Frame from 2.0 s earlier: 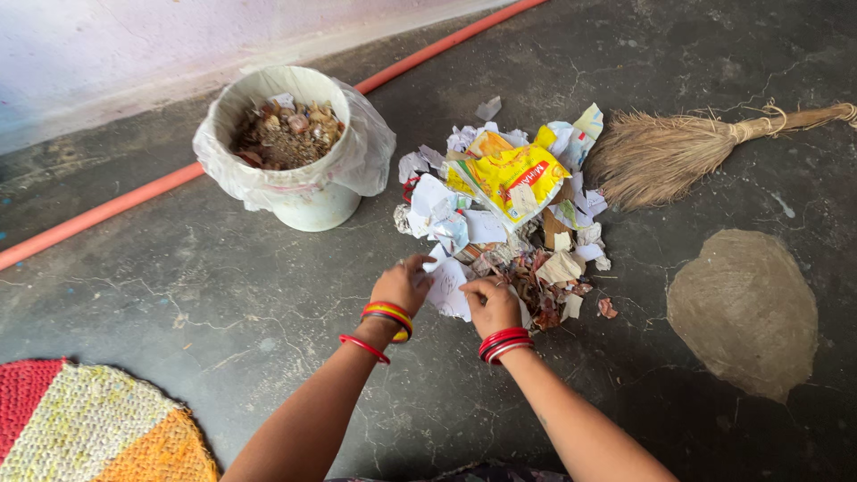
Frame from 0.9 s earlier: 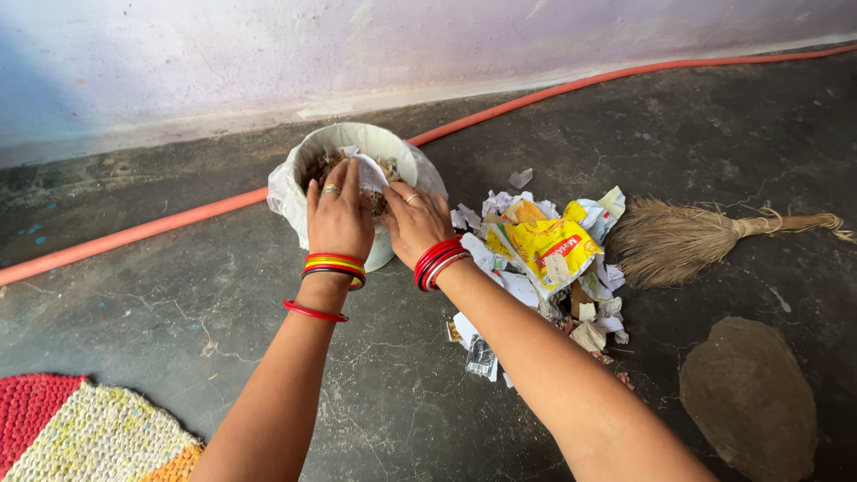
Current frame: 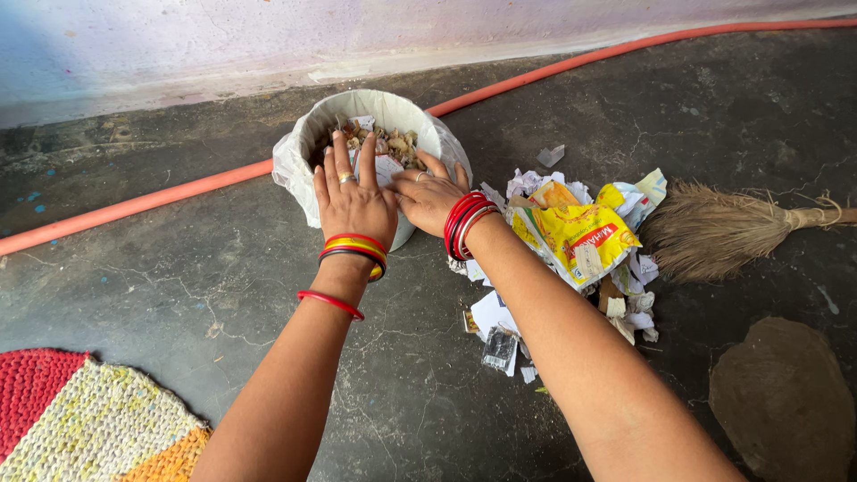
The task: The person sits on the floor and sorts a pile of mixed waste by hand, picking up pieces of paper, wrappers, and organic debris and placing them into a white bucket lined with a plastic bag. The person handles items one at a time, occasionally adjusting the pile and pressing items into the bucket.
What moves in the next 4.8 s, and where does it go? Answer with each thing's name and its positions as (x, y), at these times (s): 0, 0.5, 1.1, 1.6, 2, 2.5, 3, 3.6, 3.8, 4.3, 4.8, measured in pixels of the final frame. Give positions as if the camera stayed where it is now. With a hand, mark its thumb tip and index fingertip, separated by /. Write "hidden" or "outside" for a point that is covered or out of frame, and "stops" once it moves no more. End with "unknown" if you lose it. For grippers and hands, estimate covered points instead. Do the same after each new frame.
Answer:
bunch of beige paper and peels: (615, 335) (615, 335) (609, 333) (604, 332) (596, 325) (583, 302) (580, 277) (539, 262) (524, 249) (420, 155) (380, 163)
left hand: (381, 191)/(365, 135) (387, 186)/(376, 139) (533, 296)/(527, 248) (567, 345)/(563, 301) (589, 353)/(582, 301) (577, 314)/(571, 295) (566, 286)/(566, 270) (528, 275)/(527, 256) (514, 263)/(511, 244) (406, 181)/(404, 153) (387, 203)/(388, 165)
right hand: (398, 196)/(391, 188) (398, 219)/(404, 164) (557, 296)/(555, 262) (595, 346)/(610, 288) (585, 351)/(604, 294) (585, 306)/(584, 300) (593, 276)/(589, 262) (562, 263)/(556, 249) (546, 251)/(542, 238) (443, 169)/(435, 146) (468, 193)/(456, 171)

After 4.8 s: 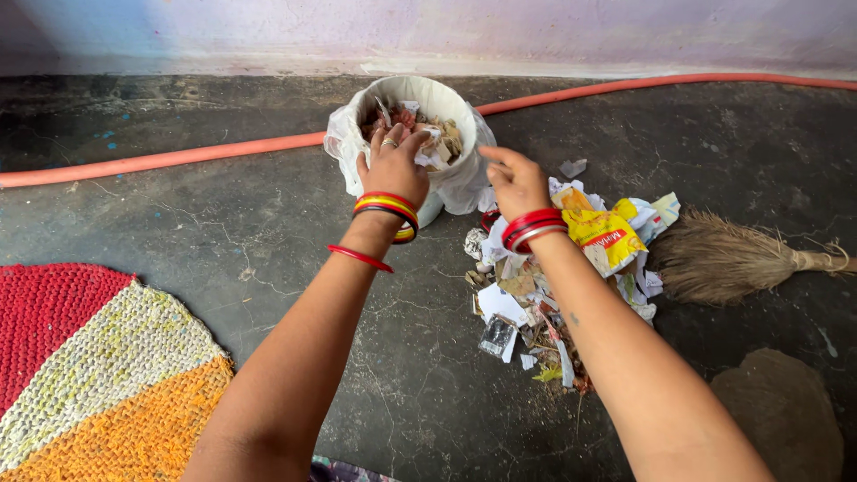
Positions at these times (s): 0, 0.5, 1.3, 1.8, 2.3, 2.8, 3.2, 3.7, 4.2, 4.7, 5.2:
bunch of brown card and paper scraps: (517, 280) (526, 277) (534, 274) (536, 245) (467, 124) (454, 129) (422, 136) stops
small pink printed wrapper: hidden hidden hidden hidden hidden hidden hidden hidden (543, 317) (543, 285) (513, 237)
left hand: (419, 170)/(425, 136) (500, 272)/(496, 235) (527, 270)/(515, 258) (532, 245)/(531, 233) (463, 134)/(462, 115) (455, 127)/(440, 95) (517, 217)/(512, 185) (536, 288)/(528, 256) (532, 324)/(532, 292) (548, 300)/(535, 288) (535, 245)/(520, 232)
right hand: (492, 171)/(484, 151) (526, 284)/(529, 261) (522, 305)/(532, 268) (526, 274)/(541, 235) (464, 169)/(477, 116) (452, 155)/(463, 107) (517, 227)/(528, 186) (565, 293)/(573, 261) (552, 335)/(562, 307) (553, 293)/(550, 290) (544, 250)/(534, 229)

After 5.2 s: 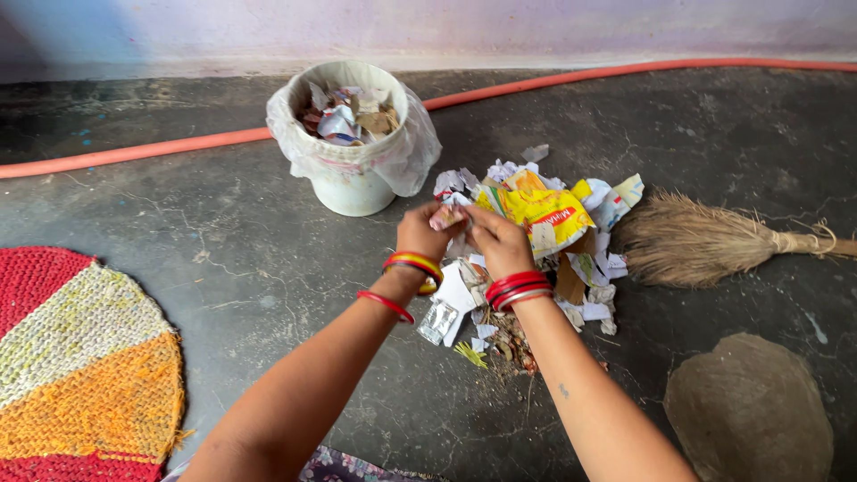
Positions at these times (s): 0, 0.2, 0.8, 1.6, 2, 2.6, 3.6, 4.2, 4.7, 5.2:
small pink printed wrapper: (447, 217) (413, 149) (368, 119) (386, 136) (375, 131) hidden (378, 148) (378, 148) (378, 148) hidden
silver foil blister pack: (438, 321) (438, 321) (438, 321) (438, 321) (438, 321) (438, 321) (438, 321) (439, 308) (421, 270) (381, 160)
plain white paper piece: (455, 288) (455, 288) (455, 288) (455, 288) (455, 288) (455, 288) (455, 288) (456, 284) (467, 260) (443, 132)
left hand: (464, 223)/(452, 211) (434, 154)/(421, 138) (350, 108)/(357, 89) (373, 132)/(359, 115) (357, 131)/(356, 110) (368, 131)/(359, 128) (460, 253)/(447, 220) (448, 320)/(430, 304) (425, 271)/(419, 269) (389, 142)/(383, 141)
right hand: (475, 227)/(467, 207) (442, 165)/(437, 134) (396, 140)/(394, 103) (382, 135)/(398, 121) (378, 136)/(372, 131) (379, 140)/(383, 150) (475, 241)/(477, 236) (458, 319)/(464, 318) (465, 282)/(469, 288) (443, 173)/(454, 178)

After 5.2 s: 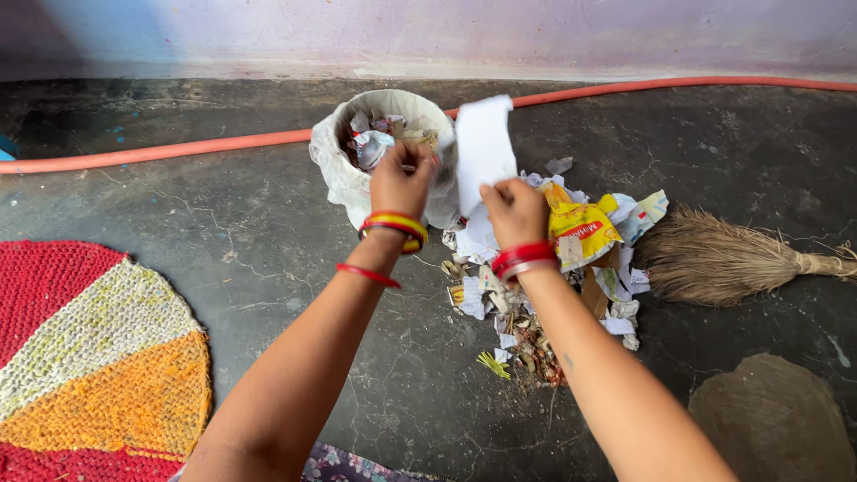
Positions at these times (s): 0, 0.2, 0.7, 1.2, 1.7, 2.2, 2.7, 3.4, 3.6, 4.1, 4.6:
silver foil blister pack: (420, 174) (404, 115) (373, 136) (373, 136) (373, 136) (373, 136) (373, 136) hidden hidden hidden hidden
plain white paper piece: (485, 150) (440, 116) (401, 128) (401, 128) (401, 128) (401, 128) (401, 128) (401, 128) hidden hidden hidden
large yellow food packet: (580, 230) (580, 230) (580, 230) (570, 216) (573, 213) (580, 193) (549, 146) (484, 82) (430, 100) (428, 112) (402, 130)
left hand: (431, 158)/(425, 156) (398, 120)/(388, 110) (478, 205)/(475, 187) (549, 251)/(541, 232) (552, 246)/(537, 228) (541, 213)/(542, 205) (508, 182)/(508, 160) (428, 158)/(428, 131) (403, 150)/(393, 127) (435, 136)/(438, 90) (417, 173)/(418, 161)
right hand: (483, 190)/(492, 195) (447, 149)/(452, 146) (521, 226)/(524, 217) (554, 255)/(566, 243) (558, 254)/(565, 242) (570, 233)/(578, 216) (527, 206)/(540, 180) (441, 177)/(448, 142) (425, 166)/(424, 142) (425, 177)/(418, 169) (435, 192)/(439, 173)

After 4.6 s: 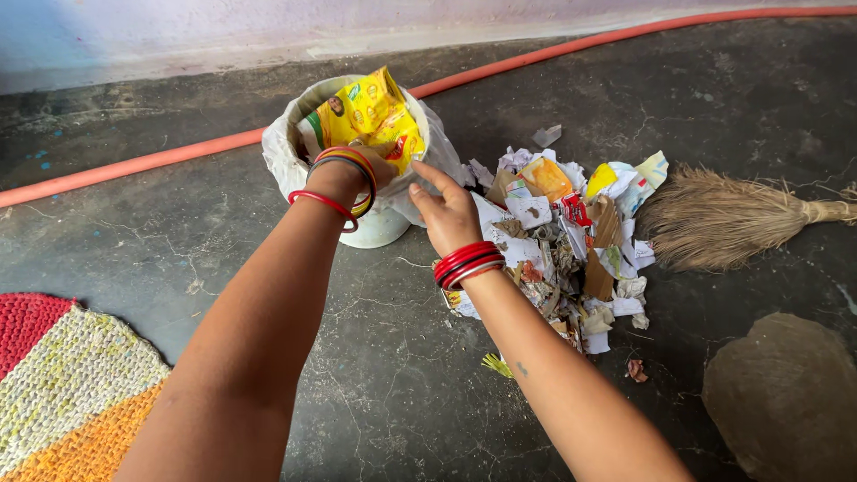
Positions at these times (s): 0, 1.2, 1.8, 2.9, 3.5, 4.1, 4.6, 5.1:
handful of onion peels and scraps: hidden hidden (551, 333) (564, 300) (556, 256) (426, 137) (402, 146) (379, 154)
left hand: (389, 166)/(388, 151) (508, 240)/(505, 217) (533, 352)/(528, 315) (543, 296)/(540, 292) (525, 248)/(528, 237) (410, 125)/(415, 119) (386, 138)/(392, 114) (488, 198)/(490, 185)
right hand: (410, 191)/(412, 168) (543, 248)/(544, 233) (571, 339)/(588, 322) (572, 296)/(572, 292) (565, 254)/(564, 245) (434, 145)/(429, 136) (421, 148)/(419, 114) (508, 204)/(499, 184)

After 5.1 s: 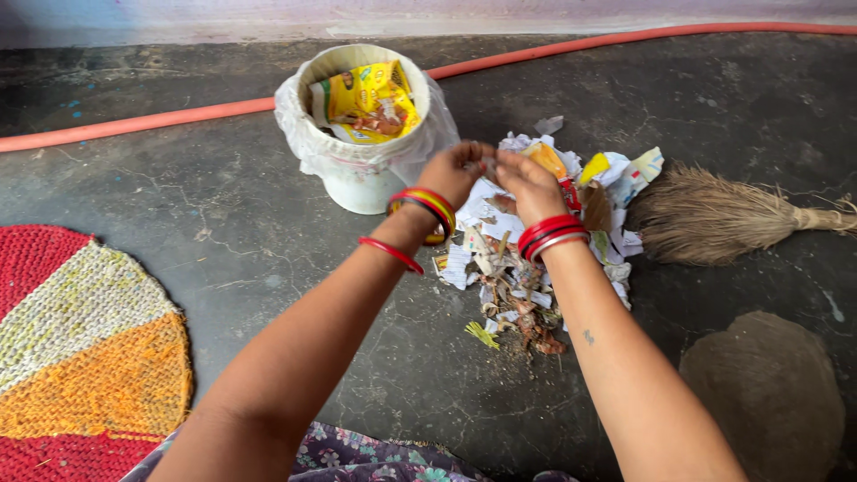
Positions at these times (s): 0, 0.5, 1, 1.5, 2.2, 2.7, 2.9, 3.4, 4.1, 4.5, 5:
stained white paper scrap: (514, 214) (514, 214) (510, 217) (512, 198) (404, 59) (357, 84) stops
clump of dry debris and wrappers: hidden hidden hidden hidden hidden (490, 240) (490, 240) (513, 238) (521, 226) (502, 202) (439, 128)
left hand: (484, 166)/(488, 154) (492, 233)/(488, 217) (492, 231)/(486, 220) (497, 210)/(502, 196) (396, 97)/(394, 68) (465, 191)/(465, 171) (479, 238)/(475, 224) (497, 240)/(497, 225) (494, 205)/(507, 195) (472, 186)/(480, 164) (397, 134)/(393, 95)
right hand: (502, 172)/(495, 154) (536, 238)/(535, 227) (507, 244)/(511, 222) (509, 223)/(509, 202) (423, 118)/(425, 84) (497, 198)/(496, 185) (507, 235)/(507, 222) (523, 247)/(523, 235) (548, 226)/(558, 218) (527, 210)/(546, 185) (468, 143)/(498, 109)

